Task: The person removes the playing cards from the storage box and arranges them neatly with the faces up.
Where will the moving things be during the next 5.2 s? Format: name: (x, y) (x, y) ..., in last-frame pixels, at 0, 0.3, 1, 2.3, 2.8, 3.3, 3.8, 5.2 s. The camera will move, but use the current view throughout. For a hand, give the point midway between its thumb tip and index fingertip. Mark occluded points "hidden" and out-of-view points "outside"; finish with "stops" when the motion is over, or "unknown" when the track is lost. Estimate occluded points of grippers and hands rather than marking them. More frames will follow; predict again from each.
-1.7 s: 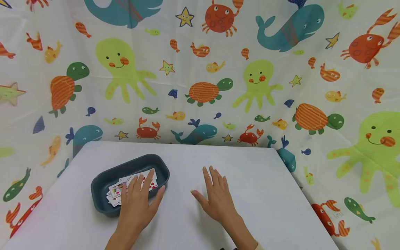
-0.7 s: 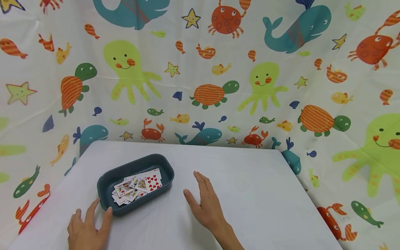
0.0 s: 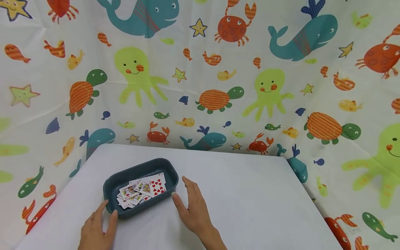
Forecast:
left hand: (105, 207) (106, 208) (105, 209) (106, 208) (110, 208) (110, 207) (111, 215) (99, 227)
right hand: (174, 186) (168, 184) (152, 180) (137, 184) (143, 186) (147, 186) (150, 192) (147, 185)

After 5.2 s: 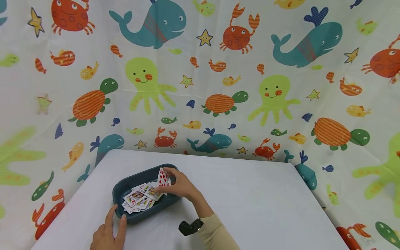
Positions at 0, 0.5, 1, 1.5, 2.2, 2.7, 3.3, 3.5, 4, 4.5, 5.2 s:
ten of hearts playing card: (164, 179) (177, 179) (196, 177) stops
right hand: (155, 180) (171, 178) (189, 177) (193, 182) (191, 181) (190, 180) (189, 179) (188, 177) (183, 170) (165, 176) (150, 185)

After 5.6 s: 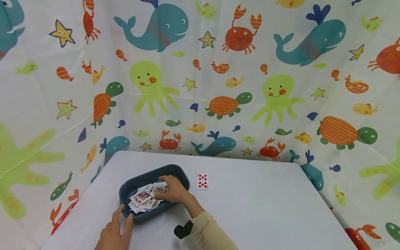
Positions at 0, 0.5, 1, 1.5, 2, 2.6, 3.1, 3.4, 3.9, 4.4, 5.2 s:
right hand: (152, 189) (150, 191) (152, 193) (152, 193) (152, 193) (152, 194) (151, 192) (151, 192) (151, 198) stops

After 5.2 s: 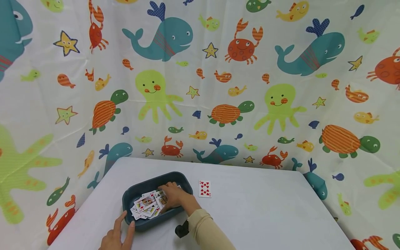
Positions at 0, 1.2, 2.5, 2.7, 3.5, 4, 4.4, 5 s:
black jack playing card: (162, 199) (168, 192) (204, 184) (209, 185) (217, 191) stops
right hand: (154, 201) (160, 192) (196, 184) (202, 185) (210, 190) stops

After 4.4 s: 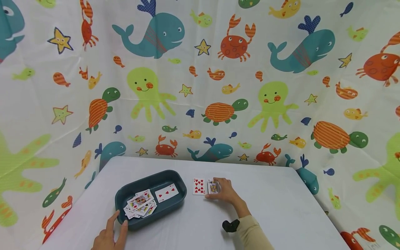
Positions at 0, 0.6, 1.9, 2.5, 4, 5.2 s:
right hand: (207, 189) (207, 188) (199, 181) (187, 180) (149, 189) (134, 199)

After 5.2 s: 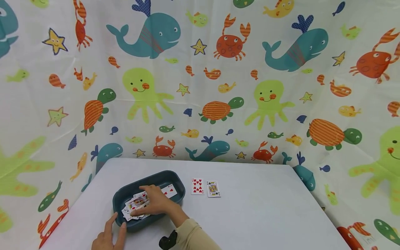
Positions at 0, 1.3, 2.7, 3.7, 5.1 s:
red queen playing card: (138, 201) (135, 204) (134, 204) (139, 195) (180, 199)
right hand: (132, 201) (131, 204) (131, 203) (135, 195) (176, 199)

